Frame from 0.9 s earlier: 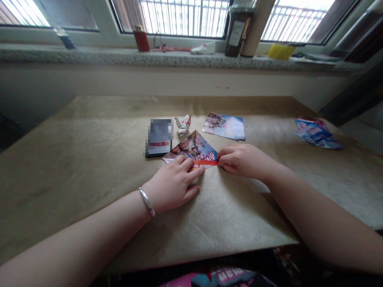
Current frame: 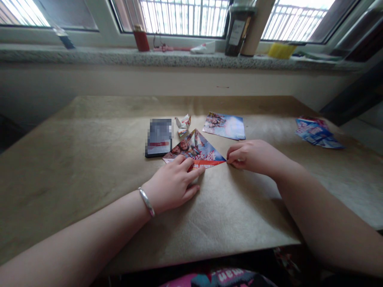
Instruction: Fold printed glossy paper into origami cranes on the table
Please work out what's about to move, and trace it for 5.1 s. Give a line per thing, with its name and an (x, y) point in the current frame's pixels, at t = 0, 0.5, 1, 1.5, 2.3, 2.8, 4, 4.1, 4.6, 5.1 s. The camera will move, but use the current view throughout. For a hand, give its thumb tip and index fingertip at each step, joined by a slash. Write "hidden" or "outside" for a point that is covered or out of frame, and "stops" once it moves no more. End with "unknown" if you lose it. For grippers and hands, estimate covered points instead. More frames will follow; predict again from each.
left hand: (200, 186)/(205, 170) (200, 186)/(205, 169) (201, 187)/(207, 169) (203, 184)/(207, 170) (200, 176)/(199, 174) (195, 174)/(192, 177) (178, 177)/(184, 183) (177, 177)/(182, 184) (174, 178)/(182, 185) (183, 174)/(185, 176)
right hand: (236, 161)/(233, 167) (223, 165)/(218, 167) (215, 169)/(209, 171) (213, 168)/(210, 172) (214, 169)/(211, 172) (214, 169)/(212, 172) (216, 170)/(213, 173) (216, 170)/(213, 174) (218, 169)/(215, 173) (223, 167)/(220, 171)

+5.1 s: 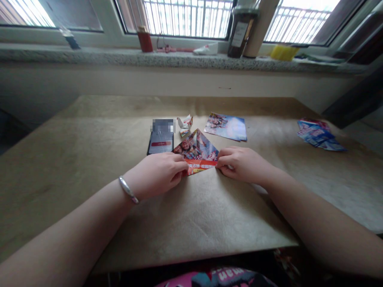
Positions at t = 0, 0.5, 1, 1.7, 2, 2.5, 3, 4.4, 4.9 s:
folded printed glossy paper: (197, 153) (197, 152) (211, 157) (213, 163) (209, 163) (206, 164) (204, 160) (212, 156) (213, 156)
left hand: (182, 172)/(184, 174) (186, 172)/(191, 169) (195, 186)/(204, 173) (193, 177)/(197, 172) (191, 172)/(193, 167) (193, 172)/(200, 164) (194, 178)/(199, 172) (194, 180)/(204, 167) (196, 183)/(205, 165)
right hand: (223, 166)/(219, 170) (235, 162)/(233, 165) (225, 154)/(217, 151) (223, 157)/(215, 152) (221, 160)/(214, 154) (215, 175)/(205, 161) (218, 179)/(209, 163) (223, 160)/(229, 163) (220, 156)/(226, 158)

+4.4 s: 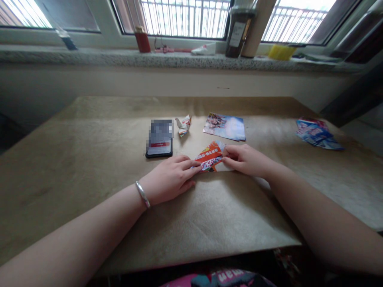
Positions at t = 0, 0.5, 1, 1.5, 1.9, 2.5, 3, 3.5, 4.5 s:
left hand: (195, 181)/(204, 168) (196, 184)/(205, 166) (199, 189)/(207, 167) (202, 193)/(209, 167) (202, 195)/(209, 167) (202, 187)/(204, 169) (200, 188)/(204, 170) (200, 186)/(203, 170) (198, 181)/(200, 173)
right hand: (224, 161)/(230, 164) (220, 157)/(227, 159) (224, 156)/(228, 158) (222, 156)/(222, 153) (212, 164)/(214, 164) (215, 158)/(217, 161) stops

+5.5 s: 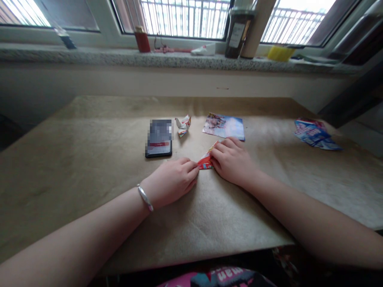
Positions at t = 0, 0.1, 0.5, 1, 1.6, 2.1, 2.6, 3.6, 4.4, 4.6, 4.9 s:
folded printed glossy paper: (208, 159) (206, 161) (202, 163) stops
right hand: (212, 158)/(214, 158) (211, 159)/(212, 160) (203, 165)/(206, 164) (205, 164)/(208, 164) (204, 164)/(208, 165) (205, 166)/(209, 165) (203, 166)/(207, 165) (203, 166)/(208, 165) (204, 166)/(208, 165) (203, 166)/(206, 164) (205, 167)/(202, 170)

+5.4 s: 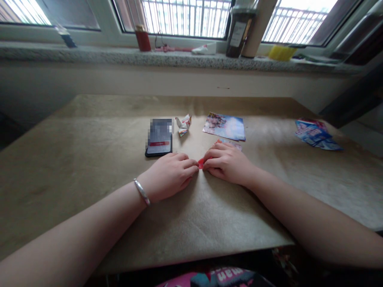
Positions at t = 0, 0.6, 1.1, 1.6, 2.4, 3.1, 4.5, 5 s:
folded printed glossy paper: (202, 162) (205, 159) (204, 153) (205, 153) (207, 153) (205, 151) (207, 153) (208, 153)
right hand: (207, 167)/(204, 170) (213, 167)/(209, 172) (205, 168)/(201, 172) (205, 168)/(202, 171) (214, 166)/(212, 170) (210, 166)/(209, 169) (226, 162)/(222, 166) (230, 160)/(227, 165)

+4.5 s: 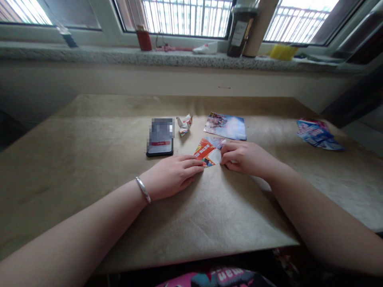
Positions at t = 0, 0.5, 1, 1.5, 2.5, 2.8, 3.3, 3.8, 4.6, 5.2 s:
folded printed glossy paper: (208, 152) (209, 153) (209, 153) (207, 153) (203, 161) (204, 162) (205, 161) (204, 164) stops
right hand: (227, 162)/(223, 166) (232, 160)/(228, 164) (235, 160)/(230, 165) (237, 158)/(234, 163) (213, 162)/(207, 148) (213, 162)/(208, 150) (221, 149)/(222, 156) (218, 169)/(209, 159) (220, 162)/(212, 162) (228, 178)/(216, 166)

